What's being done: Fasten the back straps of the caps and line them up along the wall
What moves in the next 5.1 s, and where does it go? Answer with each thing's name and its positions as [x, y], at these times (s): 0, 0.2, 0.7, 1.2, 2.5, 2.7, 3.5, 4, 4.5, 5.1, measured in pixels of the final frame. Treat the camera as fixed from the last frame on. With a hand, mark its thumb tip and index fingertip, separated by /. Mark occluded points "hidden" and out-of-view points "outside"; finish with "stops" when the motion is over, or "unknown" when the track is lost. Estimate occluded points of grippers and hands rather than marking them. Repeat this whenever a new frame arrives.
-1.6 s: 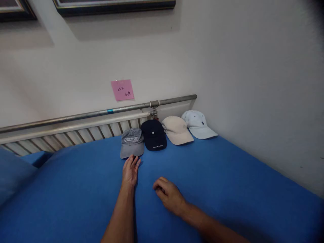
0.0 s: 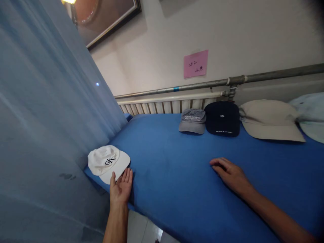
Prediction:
white cap with CK logo: [108, 163] [106, 162] [208, 132] [220, 166] [214, 158] [215, 160] [218, 163] [217, 163] [220, 165] [220, 166]
left hand: [117, 171]/[122, 169] [119, 166]/[118, 163] [182, 154]/[180, 148] [194, 140]/[192, 133] [191, 148]/[190, 149] [194, 150]/[193, 151] [201, 158]/[198, 154] [202, 155]/[200, 153] stops
right hand: [213, 165]/[209, 165] [215, 167]/[212, 168] [237, 160]/[230, 149] unknown

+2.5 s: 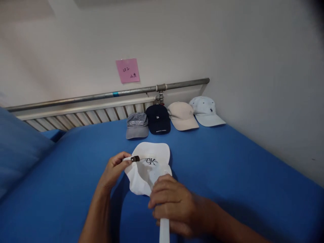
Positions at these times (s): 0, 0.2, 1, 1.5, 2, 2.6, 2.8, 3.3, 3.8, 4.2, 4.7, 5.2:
white cap with CK logo: [148, 167] [149, 169] [152, 171] [152, 171] [154, 172] [155, 172] [155, 172] [155, 172] [158, 174] stops
left hand: [131, 159]/[132, 160] [134, 161]/[135, 162] [139, 169]/[137, 165] [140, 166]/[139, 164] [139, 164]/[139, 162] [139, 163]/[139, 161] [139, 163]/[139, 161] [139, 164]/[139, 160] [140, 166]/[142, 164] [141, 167]/[142, 165] stops
right hand: [161, 220]/[155, 220] [167, 182]/[156, 180] [157, 149]/[152, 153] [153, 156]/[150, 157] [152, 163]/[151, 166] [152, 165]/[151, 167] [152, 164]/[151, 167] [151, 166]/[151, 169] [151, 169]/[151, 170] [153, 170]/[152, 170] [152, 170]/[152, 170] [149, 168]/[147, 168]

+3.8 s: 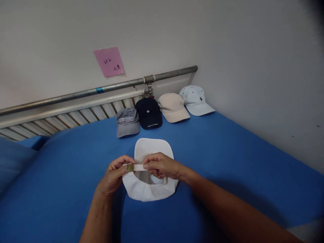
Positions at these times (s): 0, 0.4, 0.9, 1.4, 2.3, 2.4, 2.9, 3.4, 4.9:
white cap with CK logo: [151, 171] [151, 173] [152, 173] [152, 173] [152, 173] [152, 173] [152, 172] [153, 173] [155, 177]
left hand: [130, 166]/[133, 163] [131, 167]/[134, 164] [133, 166]/[135, 163] [134, 167]/[134, 163] [136, 164]/[135, 161] [136, 163]/[135, 161] [136, 162]/[136, 161] [135, 166]/[135, 162] [140, 175]/[139, 168]
right hand: [143, 167]/[144, 168] [145, 168]/[145, 168] [144, 168]/[144, 168] [140, 166]/[140, 166] [141, 165]/[143, 166] [141, 164]/[144, 166] [142, 165]/[144, 167] [143, 165]/[142, 166] [148, 174]/[143, 167]

